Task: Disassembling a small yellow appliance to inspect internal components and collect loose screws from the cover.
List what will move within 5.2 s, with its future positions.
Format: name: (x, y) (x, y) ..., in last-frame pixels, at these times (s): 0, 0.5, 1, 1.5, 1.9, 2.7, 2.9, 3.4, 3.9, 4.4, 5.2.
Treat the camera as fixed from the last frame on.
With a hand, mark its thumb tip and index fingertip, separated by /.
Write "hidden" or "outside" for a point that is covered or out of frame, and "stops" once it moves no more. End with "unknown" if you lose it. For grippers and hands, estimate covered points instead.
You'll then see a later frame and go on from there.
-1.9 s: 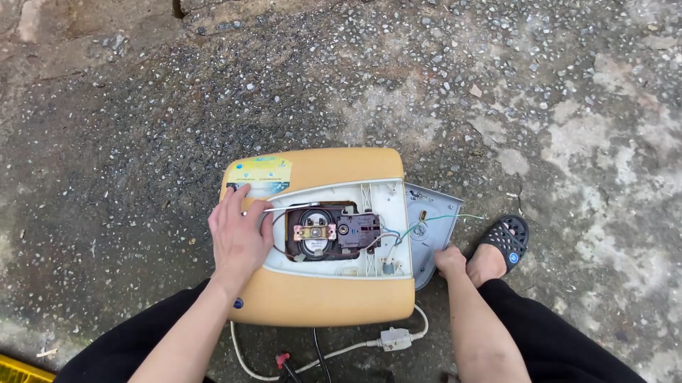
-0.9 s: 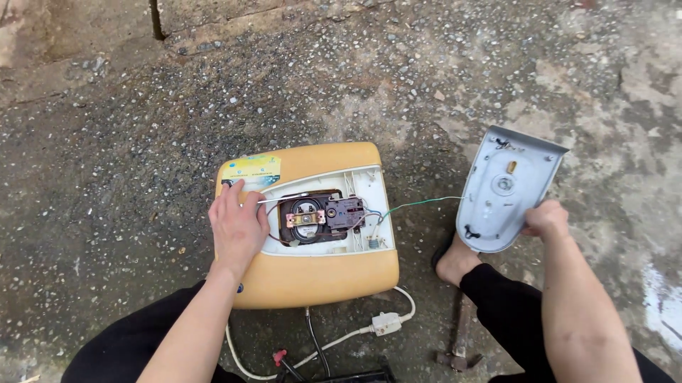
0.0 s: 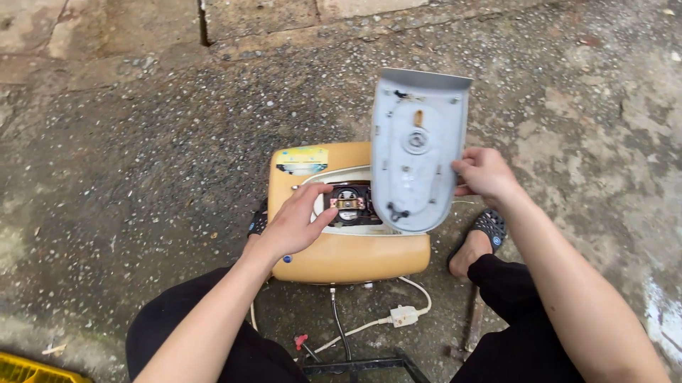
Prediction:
gray plastic cover: (418, 151) (315, 174) (317, 182) (305, 217) (307, 219) (311, 212) (310, 214) (312, 214) (309, 214) stops
black plastic cable clamp: (397, 212) (397, 212) (397, 212) (397, 212) (397, 212) (397, 212) (384, 217) (344, 233) (306, 249) (373, 193) hidden
left hand: (335, 210)/(332, 188) (280, 191)/(274, 180) (282, 205)/(277, 195) (277, 240)/(266, 229) (277, 228)/(262, 229) (274, 222)/(260, 215) (274, 222)/(260, 217) (272, 226)/(267, 224) (268, 228)/(264, 223) (270, 230)/(261, 221) (266, 213)/(243, 208)
right hand: (451, 163)/(452, 164) (353, 179)/(353, 183) (349, 189)/(355, 192) (343, 206)/(353, 204) (311, 192)/(301, 193) (298, 263)/(296, 261) (304, 285)/(300, 279) (313, 280)/(312, 281) (311, 253)/(303, 251) (377, 194)/(371, 187) (371, 196)/(366, 188)

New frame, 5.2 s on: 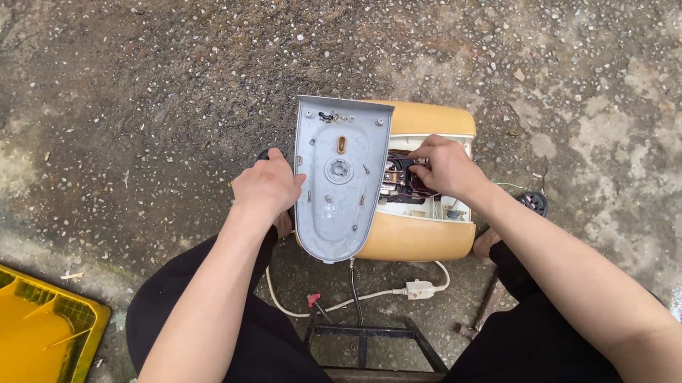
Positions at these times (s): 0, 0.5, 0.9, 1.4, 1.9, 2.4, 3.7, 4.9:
gray plastic cover: (340, 178) (340, 177) (340, 177) (340, 177) (340, 177) (341, 176) (341, 176) (362, 173)
left hand: (298, 176)/(272, 166) (297, 177)/(272, 167) (301, 175)/(277, 161) (303, 171)/(288, 153) (304, 172)/(293, 155) (353, 203)/(354, 196) (334, 165)/(329, 153) (319, 162)/(313, 163)
right hand: (414, 168)/(410, 157) (411, 188)/(410, 185) (410, 188)/(409, 184) (409, 190)/(405, 186) (413, 189)/(407, 185) (412, 187)/(409, 186) (416, 187)/(411, 167) (395, 170)/(398, 168)

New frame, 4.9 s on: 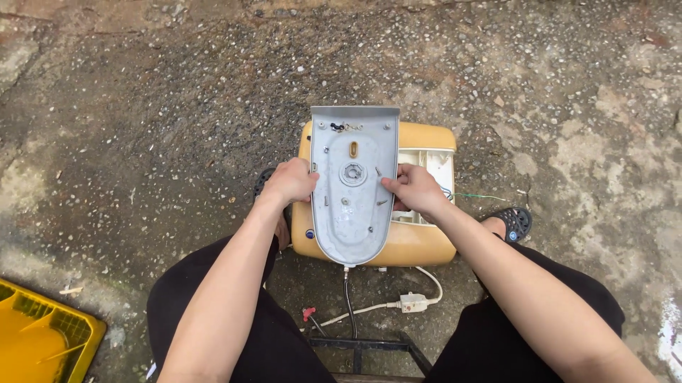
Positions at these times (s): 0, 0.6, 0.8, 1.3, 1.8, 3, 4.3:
gray plastic cover: (353, 184) (373, 173) (371, 181) (372, 177) (380, 161) (438, 122) (392, 165)
black plastic cable clamp: (337, 127) (360, 114) (346, 124) (349, 120) (341, 96) hidden (317, 142)
left hand: (314, 175)/(309, 177) (337, 130)/(345, 118) (338, 132)/(341, 121) (346, 127)/(339, 122) (335, 99)/(335, 96) (309, 124)/(316, 107) (397, 202)/(393, 192)
right hand: (383, 182)/(387, 181) (408, 166)/(407, 163) (406, 173)/(404, 168) (410, 170)/(406, 165) (417, 154)/(414, 150) (480, 119)/(477, 117) (429, 149)/(423, 145)

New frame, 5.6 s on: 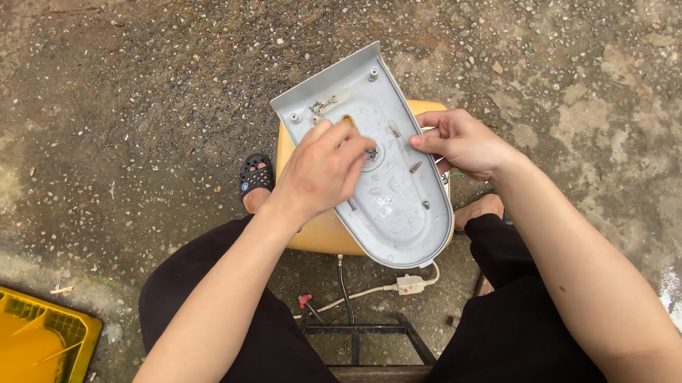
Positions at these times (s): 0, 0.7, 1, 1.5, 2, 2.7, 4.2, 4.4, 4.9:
gray plastic cover: (371, 162) (506, 88) (519, 96) (523, 100) (494, 96) (416, 152) (402, 184) (402, 187) (399, 204)
black plastic cable clamp: hidden hidden (390, 157) (473, 224) (431, 246) (330, 157) (408, 239) (415, 238) (415, 238)
left hand: (363, 151)/(369, 149) (362, 160)/(365, 148) (382, 168)/(398, 152) (461, 253)/(479, 204) (410, 262)/(422, 233) (326, 180)/(307, 168) (403, 231)/(414, 221) (395, 254)/(417, 223) (396, 162)/(398, 165)
right hand: (410, 141)/(403, 136) (556, 81)/(552, 89) (572, 92)/(563, 93) (575, 94)/(566, 95) (547, 87)/(536, 85) (469, 130)/(448, 123) (454, 145)/(423, 137) (452, 149)/(424, 144) (445, 159)/(415, 151)

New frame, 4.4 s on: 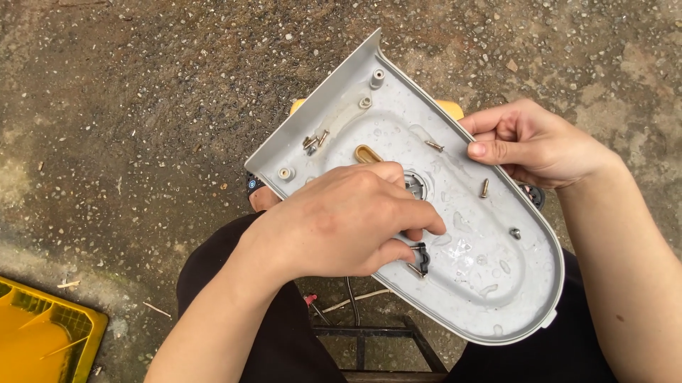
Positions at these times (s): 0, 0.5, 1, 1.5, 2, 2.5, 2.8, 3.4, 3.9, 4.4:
gray plastic cover: (413, 191) (410, 209) (411, 194) (417, 183) (417, 183) (413, 187) (418, 189) (445, 231) (437, 236) (435, 234)
left hand: (406, 263)/(430, 232) (408, 166)/(411, 169) (396, 158)/(407, 165) (411, 272)/(396, 261) (409, 255)/(390, 254) (406, 223)/(388, 229) (389, 205)/(388, 218) (443, 222)/(434, 219) (436, 264)/(437, 280) (444, 267)/(436, 278)
right hand: (469, 153)/(438, 147) (461, 163)/(428, 154) (469, 150)/(440, 146) (484, 141)/(451, 129) (479, 143)/(447, 130) (476, 145)/(441, 135) (481, 144)/(448, 135) (481, 171)/(440, 162) (468, 174)/(428, 175) (468, 172)/(428, 171)

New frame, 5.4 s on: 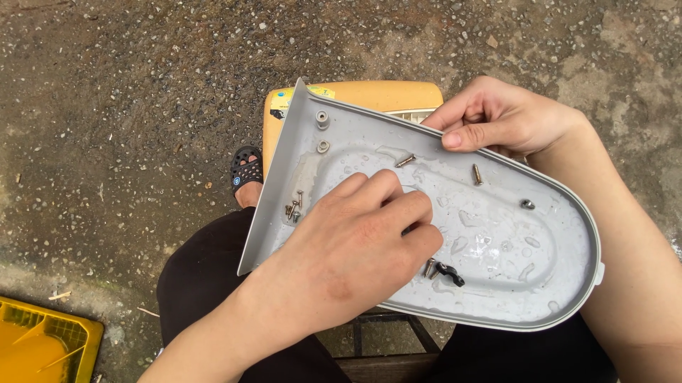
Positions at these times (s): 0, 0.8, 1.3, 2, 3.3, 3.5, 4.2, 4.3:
gray plastic cover: (413, 213) (405, 215) (409, 200) (410, 200) (402, 176) (404, 172) (428, 183) (432, 187)
small metal screw: (406, 161) hidden hidden (414, 257) (420, 258) (421, 258) (110, 139) (124, 130)
left hand: (403, 236)/(404, 249) (376, 168)/(388, 174) (406, 240)/(426, 232) (404, 235)/(395, 244) (397, 250)/(419, 225) (411, 257)/(419, 240) (101, 137)/(82, 104) (109, 130)/(109, 102)
right hand: (443, 148)/(405, 150) (432, 149)/(395, 151) (441, 139)/(409, 139) (443, 138)/(407, 140) (452, 115)/(423, 110) (457, 113)/(427, 109) (481, 113)/(453, 96) (486, 116)/(451, 103)

